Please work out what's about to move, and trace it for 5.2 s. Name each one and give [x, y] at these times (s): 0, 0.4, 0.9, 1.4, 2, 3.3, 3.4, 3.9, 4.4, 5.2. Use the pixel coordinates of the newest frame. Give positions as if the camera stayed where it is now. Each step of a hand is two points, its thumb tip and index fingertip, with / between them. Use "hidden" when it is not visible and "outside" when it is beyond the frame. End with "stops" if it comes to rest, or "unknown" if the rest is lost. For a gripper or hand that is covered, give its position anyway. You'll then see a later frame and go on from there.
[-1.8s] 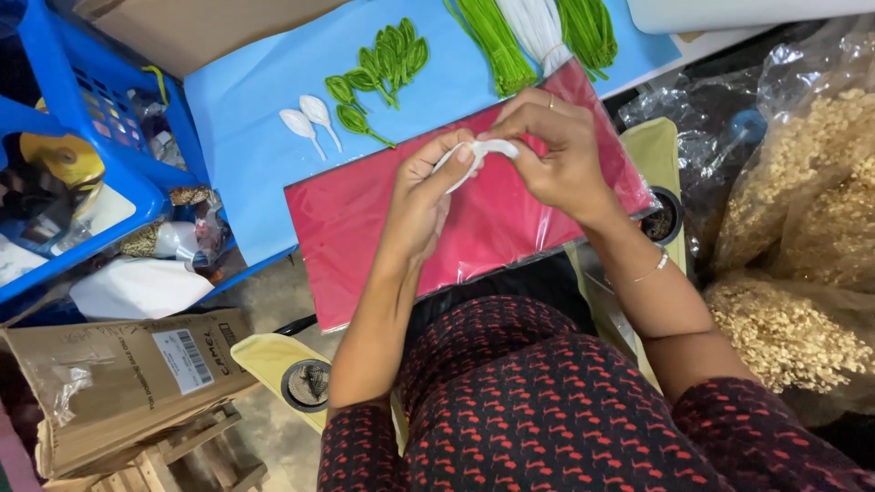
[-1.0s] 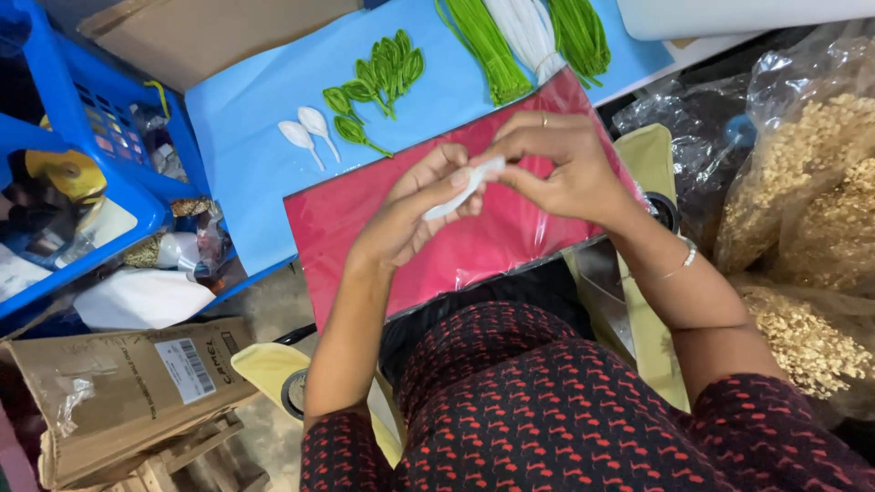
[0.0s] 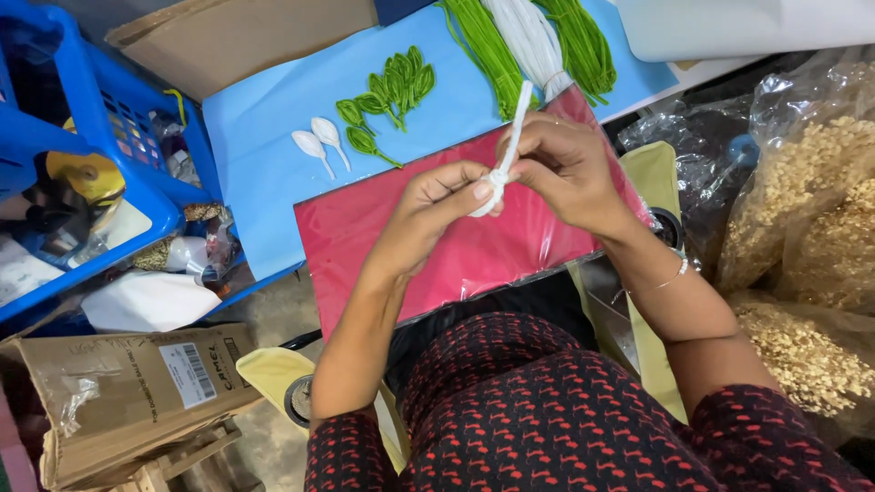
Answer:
white pipe-cleaner petal with stem: [494, 184] [496, 186] [498, 190] [466, 146] [468, 147] [467, 152] [465, 149] [453, 131] [452, 134] [483, 151]
left hand: [489, 187]/[502, 186] [486, 188]/[494, 168] [495, 190]/[500, 171] [470, 151]/[453, 135] [461, 157]/[462, 130] [451, 143]/[458, 121] [451, 138]/[456, 119] [458, 131]/[447, 96] [460, 123]/[465, 117] [493, 140]/[495, 135]
right hand: [501, 167]/[504, 166] [505, 168]/[494, 166] [509, 177]/[511, 163] [498, 158]/[499, 155] [481, 138]/[476, 134] [481, 123]/[466, 118] [480, 123]/[463, 113] [464, 160]/[463, 157] [466, 168]/[474, 151] [481, 171]/[482, 171]

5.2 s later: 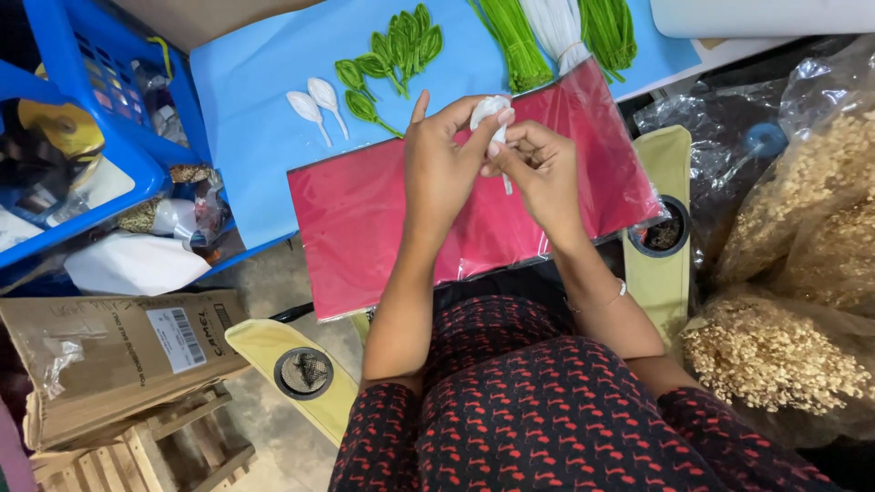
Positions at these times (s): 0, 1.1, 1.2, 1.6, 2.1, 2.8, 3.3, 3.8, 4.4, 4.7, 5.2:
white pipe-cleaner petal with stem: [494, 124] [485, 119] [494, 125] [499, 117] [490, 112] [483, 100] [499, 98] [510, 92] [513, 101] stops
left hand: [507, 113]/[509, 108] [489, 104]/[488, 75] [500, 110]/[495, 95] [485, 111]/[496, 87] [467, 109]/[476, 79] [481, 91]/[481, 70] [495, 84]/[511, 66] [507, 89]/[524, 80] [511, 85]/[532, 55] [517, 87]/[541, 52] [502, 108]/[516, 62]
right hand: [490, 147]/[491, 147] [506, 124]/[501, 121] [512, 110]/[515, 93] [503, 97]/[508, 87] [499, 72]/[487, 72] [489, 99]/[500, 76] [513, 87]/[516, 95] [526, 93]/[528, 93] [522, 92]/[526, 92] [512, 117]/[516, 104] [515, 99]/[526, 114]

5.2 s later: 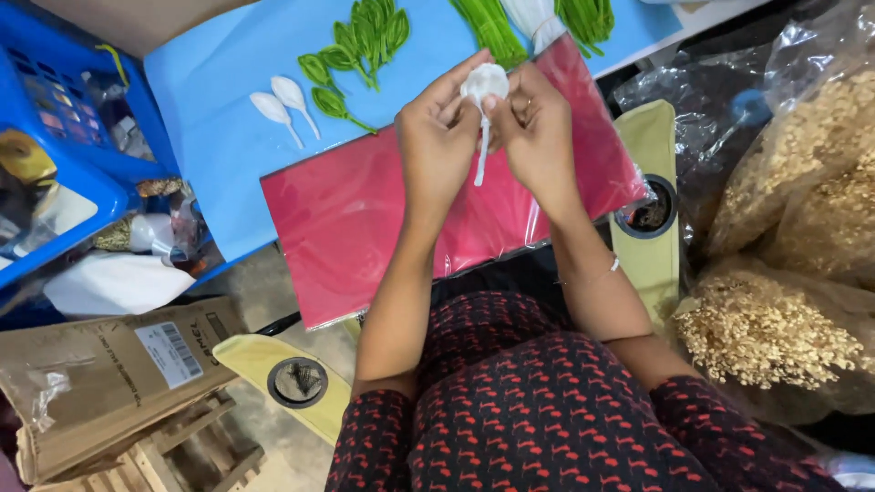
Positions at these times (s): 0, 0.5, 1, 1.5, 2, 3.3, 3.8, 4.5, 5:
white pipe-cleaner petal with stem: [485, 96] [470, 122] [470, 115] [454, 84] [439, 83] [478, 128] [468, 130] [480, 144] [489, 158]
left hand: [470, 104]/[480, 54] [455, 129]/[466, 83] [457, 109]/[468, 71] [458, 105]/[462, 108] [444, 101]/[452, 111] [471, 121]/[474, 89] [455, 121]/[456, 92] [480, 135]/[485, 113] [493, 143]/[496, 131]
right hand: [482, 94]/[495, 109] [476, 98]/[479, 106] [480, 86]/[480, 82] [471, 116]/[475, 89] [458, 155]/[455, 162] [494, 115]/[493, 105] [515, 119]/[503, 105] [494, 140]/[506, 123] [505, 152]/[512, 143]

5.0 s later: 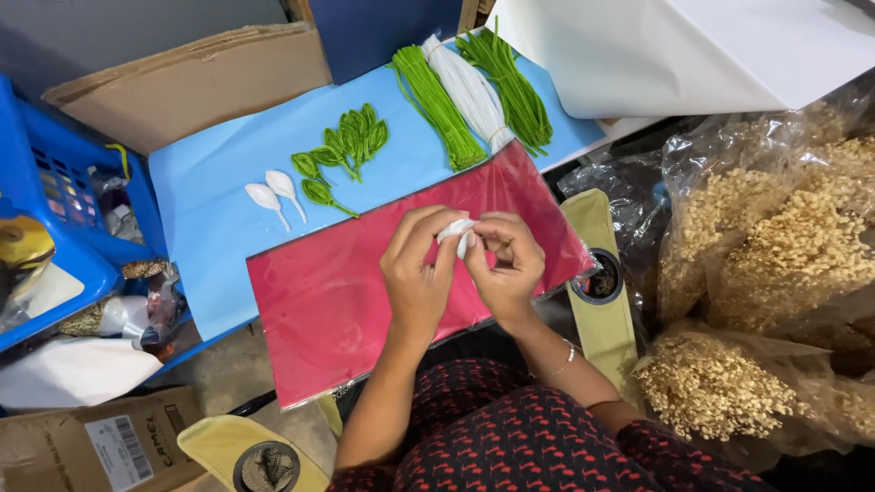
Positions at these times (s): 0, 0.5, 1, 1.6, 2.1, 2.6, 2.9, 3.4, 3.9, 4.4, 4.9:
white pipe-cleaner petal with stem: [459, 236] [462, 248] [448, 239] [433, 216] [404, 197] [411, 196] [412, 201] [369, 201] [418, 218] stops
left hand: [462, 224]/[464, 215] [466, 234]/[466, 229] [449, 227]/[451, 213] [418, 212]/[429, 185] [422, 198]/[407, 173] [431, 203]/[418, 190] [427, 208]/[415, 200] [393, 210]/[380, 207] [433, 229]/[425, 220] [408, 211]/[407, 191] [408, 217]/[409, 183]
right hand: [472, 232]/[478, 224] [467, 238]/[477, 233] [447, 236]/[447, 227] [440, 202]/[444, 201] [433, 226]/[435, 223] [436, 230]/[427, 228] [433, 233]/[425, 237] [426, 259]/[431, 277] [404, 202]/[400, 188] [414, 205]/[418, 175] [428, 193]/[428, 188]

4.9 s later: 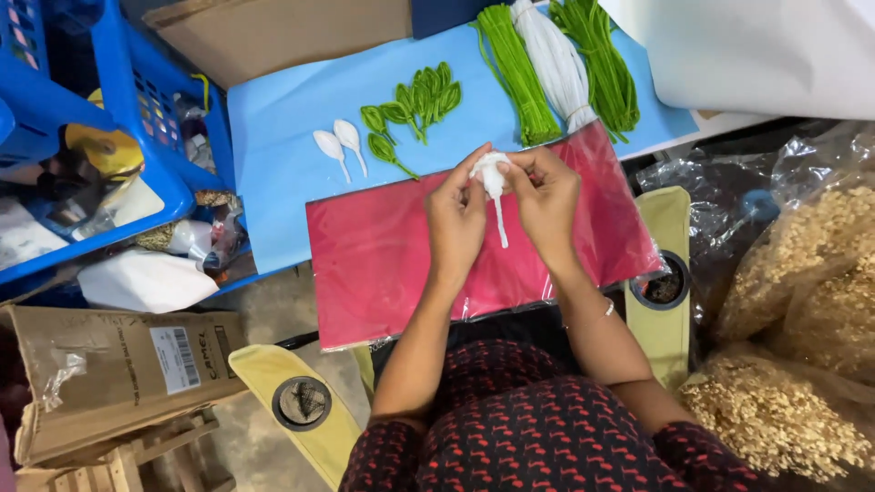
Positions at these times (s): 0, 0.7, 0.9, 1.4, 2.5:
white pipe-cleaner petal with stem: [492, 179] [472, 183] [470, 184] [462, 183] [459, 160]
left hand: [477, 182]/[486, 147] [464, 179]/[466, 159] [460, 179]/[462, 163] [451, 177]/[454, 162] [466, 153]/[463, 141]
right hand: [503, 159]/[504, 155] [475, 173]/[475, 167] [475, 172]/[472, 171] [468, 174]/[465, 163] [479, 204]/[472, 204]

